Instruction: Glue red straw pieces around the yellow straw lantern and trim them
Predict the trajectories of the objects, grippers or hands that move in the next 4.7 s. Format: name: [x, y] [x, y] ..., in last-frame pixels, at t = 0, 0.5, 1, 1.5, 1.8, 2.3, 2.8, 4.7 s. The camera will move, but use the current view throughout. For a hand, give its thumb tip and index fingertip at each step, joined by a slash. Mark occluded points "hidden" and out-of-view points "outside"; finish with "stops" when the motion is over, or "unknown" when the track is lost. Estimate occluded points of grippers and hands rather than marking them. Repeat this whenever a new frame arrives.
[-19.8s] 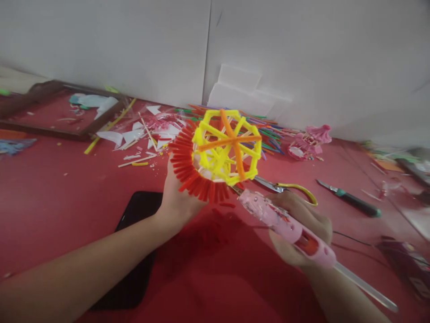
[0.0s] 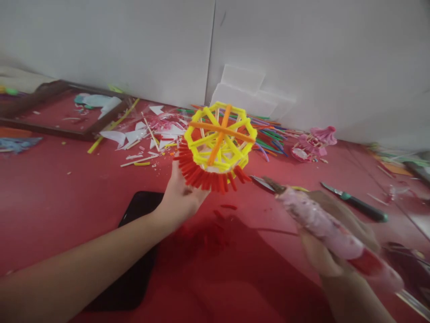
yellow straw lantern with red fringe: [216, 147] [222, 151] [223, 152] [201, 137] [202, 137] [206, 141] [213, 146] [238, 165]
pink hot glue gun: [271, 208] [296, 224] [297, 223] [262, 196] [259, 197] [264, 198] stops
short red straw piece: hidden hidden hidden [221, 216] [221, 216] [233, 210] [249, 203] [252, 207]
left hand: [225, 185]/[203, 158] [222, 187]/[205, 160] [230, 189]/[205, 150] [216, 171]/[192, 148] [217, 172]/[194, 147] [223, 173]/[205, 155] [235, 183]/[190, 135] unknown

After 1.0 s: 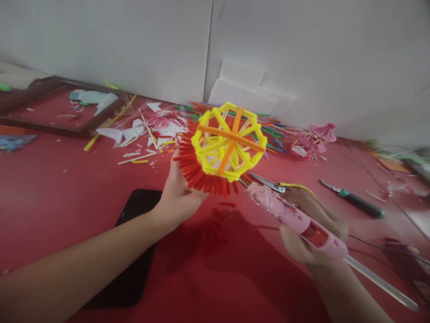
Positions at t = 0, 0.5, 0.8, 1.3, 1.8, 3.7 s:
yellow straw lantern with red fringe: [222, 149] [198, 134] [200, 134] [204, 138] [211, 144] [236, 162]
pink hot glue gun: [296, 221] [260, 194] [258, 195] [262, 196] stops
short red straw piece: hidden [219, 214] [219, 214] [231, 208] [247, 201] [250, 204]
left hand: [229, 187]/[203, 147] [214, 168]/[190, 146] [216, 170]/[192, 144] [222, 171]/[203, 152] [233, 181]/[188, 132] unknown
right hand: [284, 216]/[276, 210] [273, 204]/[262, 189] [277, 203]/[259, 188] [226, 225]/[224, 227] [253, 203]/[253, 207] [257, 198]/[248, 202]

